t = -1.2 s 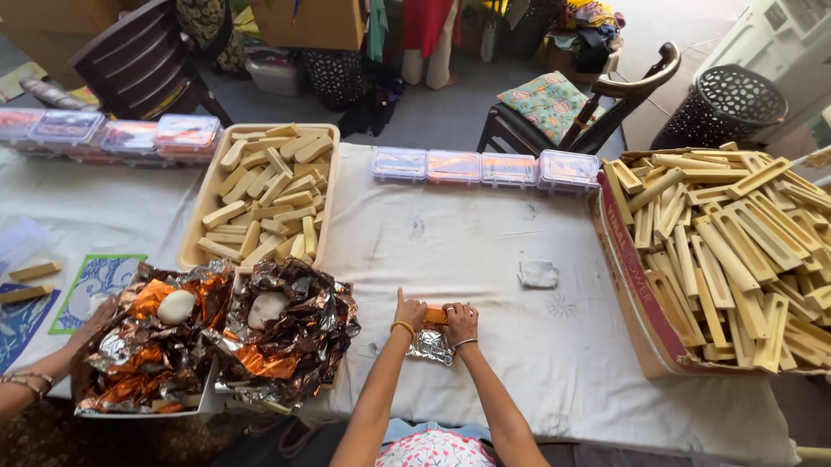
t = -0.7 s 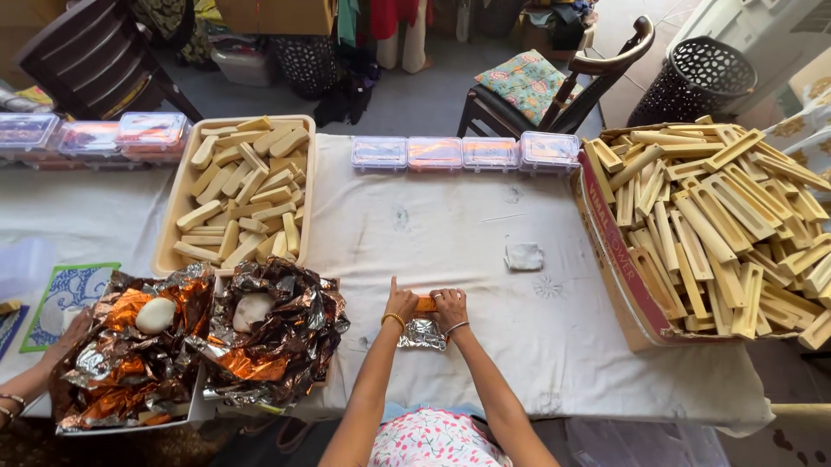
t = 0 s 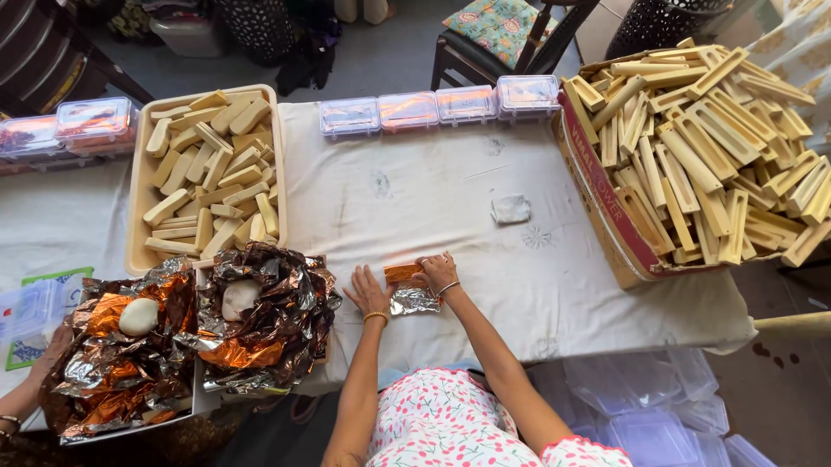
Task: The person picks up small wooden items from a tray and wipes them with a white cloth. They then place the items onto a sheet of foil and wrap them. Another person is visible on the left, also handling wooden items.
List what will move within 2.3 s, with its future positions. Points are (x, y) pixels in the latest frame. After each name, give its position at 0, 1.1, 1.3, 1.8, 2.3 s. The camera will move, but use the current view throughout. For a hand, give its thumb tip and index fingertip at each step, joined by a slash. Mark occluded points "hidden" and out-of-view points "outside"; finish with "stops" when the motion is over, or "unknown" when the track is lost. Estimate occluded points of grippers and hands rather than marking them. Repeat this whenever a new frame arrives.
left hand: (395, 288)/(366, 265) (400, 279)/(403, 273) (398, 278)/(401, 277) (392, 293)/(395, 275) (396, 304)/(403, 286)
right hand: (411, 275)/(417, 262) (436, 283)/(440, 260) (452, 287)/(473, 264) (409, 278)/(406, 265) (410, 284)/(405, 264)

